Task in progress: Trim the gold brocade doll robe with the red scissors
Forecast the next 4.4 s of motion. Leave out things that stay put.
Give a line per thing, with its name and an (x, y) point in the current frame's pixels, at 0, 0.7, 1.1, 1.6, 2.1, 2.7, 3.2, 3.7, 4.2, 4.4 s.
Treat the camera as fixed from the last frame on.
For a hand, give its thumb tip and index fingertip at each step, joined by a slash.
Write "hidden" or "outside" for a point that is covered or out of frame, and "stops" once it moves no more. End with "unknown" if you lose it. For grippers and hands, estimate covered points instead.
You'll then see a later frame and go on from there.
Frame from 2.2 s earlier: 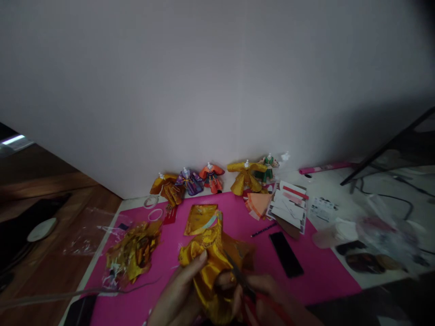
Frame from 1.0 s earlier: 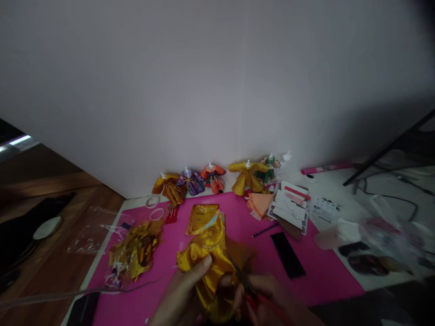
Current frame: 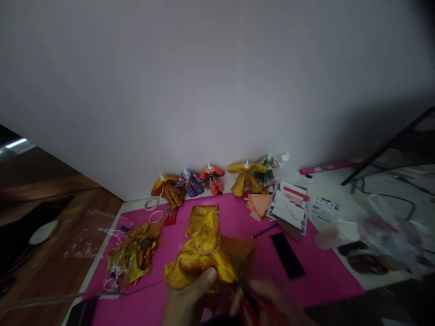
left hand: (220, 268)/(226, 259) (216, 265)/(230, 275) (211, 262)/(220, 261) (211, 265)/(216, 260) (210, 265)/(214, 261) (215, 272)/(217, 261) (214, 269)/(217, 268) (214, 277)/(210, 268) unknown
right hand: (252, 317)/(225, 325) (242, 322)/outside (235, 320)/(230, 325) (235, 319)/outside outside/(227, 325) (239, 324)/(231, 323) (245, 322)/outside (235, 319)/outside (238, 314)/outside (238, 308)/(228, 325)

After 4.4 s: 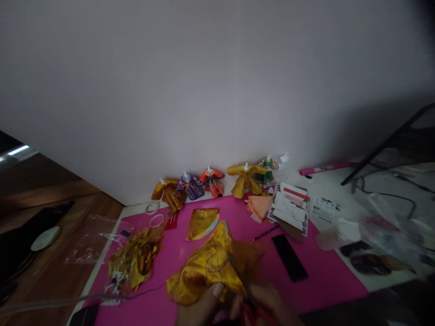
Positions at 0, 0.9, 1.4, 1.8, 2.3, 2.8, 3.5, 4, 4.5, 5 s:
gold brocade doll robe fabric: (213, 266) (214, 265) (213, 267) (214, 274) (218, 276) (217, 274) stops
red-handled scissors: (247, 300) (247, 300) (251, 302) (255, 304) (255, 305) (254, 304) (254, 300) (256, 303) (260, 300) (261, 298)
left hand: (222, 283)/(211, 279) (213, 278)/(219, 271) (204, 277)/(222, 282) (207, 279)/(220, 261) (208, 281)/(213, 281) (210, 283)/(213, 284) (208, 283)/(217, 280) (209, 281)/(224, 267) (209, 276)/(220, 260) (210, 275)/(217, 262)
right hand: (238, 310)/outside (242, 319)/(228, 325) unknown

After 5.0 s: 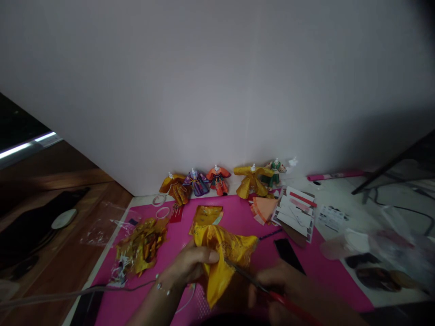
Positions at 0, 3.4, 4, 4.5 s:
gold brocade doll robe fabric: (223, 259) (234, 258) (239, 266) (234, 257)
red-handled scissors: (263, 289) hidden (244, 235) (252, 235)
left hand: (216, 261)/(223, 251) (222, 244)/(231, 244) (239, 242)/(244, 245) (230, 234)/(237, 237)

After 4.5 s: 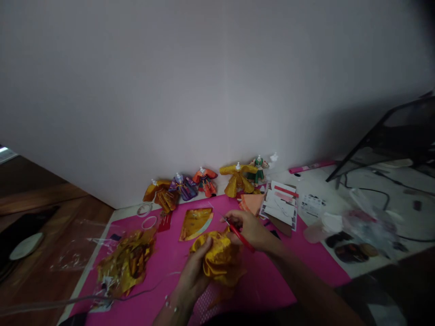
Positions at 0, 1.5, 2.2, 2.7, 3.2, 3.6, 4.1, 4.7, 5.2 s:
gold brocade doll robe fabric: (221, 258) (206, 249) (209, 247) (210, 247) (211, 247) (211, 245) (211, 243) stops
red-handled scissors: (237, 234) (252, 271) (250, 267) stops
left hand: (217, 236)/(223, 238) (199, 241)/(201, 234) (205, 241)/(206, 236) (207, 240)/(210, 233) (204, 240)/(206, 233) (208, 238)/(207, 234) (208, 237)/(206, 232) (208, 240)/(205, 237) (209, 244)/(206, 240)
right hand: (227, 238)/(219, 226) (249, 303)/(242, 275) (246, 296)/(238, 268) (237, 298)/(237, 264) (242, 304)/(237, 266) (239, 296)/(238, 265) (246, 297)/(238, 267) (243, 302)/(239, 266) (240, 300)/(240, 272)

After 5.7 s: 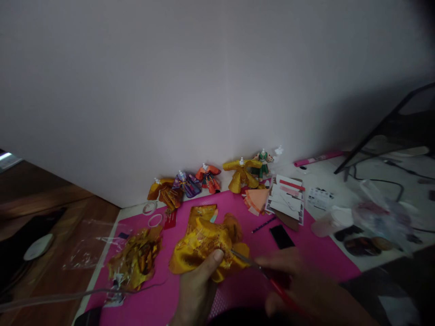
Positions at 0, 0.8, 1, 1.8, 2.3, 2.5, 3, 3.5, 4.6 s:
gold brocade doll robe fabric: (211, 246) (218, 249) (220, 248) (221, 249) (221, 249) (221, 250) (220, 250) stops
red-handled scissors: (262, 271) (260, 279) (259, 276) (255, 279) (256, 282) (256, 284) (254, 285) (253, 285) hidden
left hand: (221, 247)/(211, 225) (230, 250)/(223, 233) (228, 249)/(224, 236) (228, 252)/(224, 249) (226, 251)/(223, 249) (225, 251)/(221, 251) (227, 253)/(224, 241) (227, 255)/(219, 237) (234, 263)/(228, 242)
right hand: (255, 314)/(243, 284) (251, 302)/(255, 302) (252, 293)/(253, 302) (268, 298)/(246, 282) (265, 296)/(237, 306) (257, 295)/(236, 308) (252, 298)/(236, 310) (245, 311)/(233, 310) unknown

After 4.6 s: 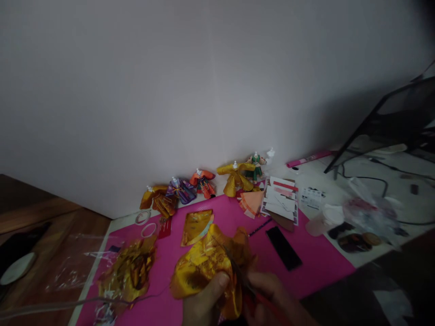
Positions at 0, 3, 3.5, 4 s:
gold brocade doll robe fabric: (213, 263) (229, 275) (232, 278) (234, 273)
red-handled scissors: hidden (241, 254) (247, 257) (248, 247)
left hand: (227, 272)/(222, 251) (219, 256)/(219, 257) (231, 261)/(238, 262) (221, 269)/(218, 267)

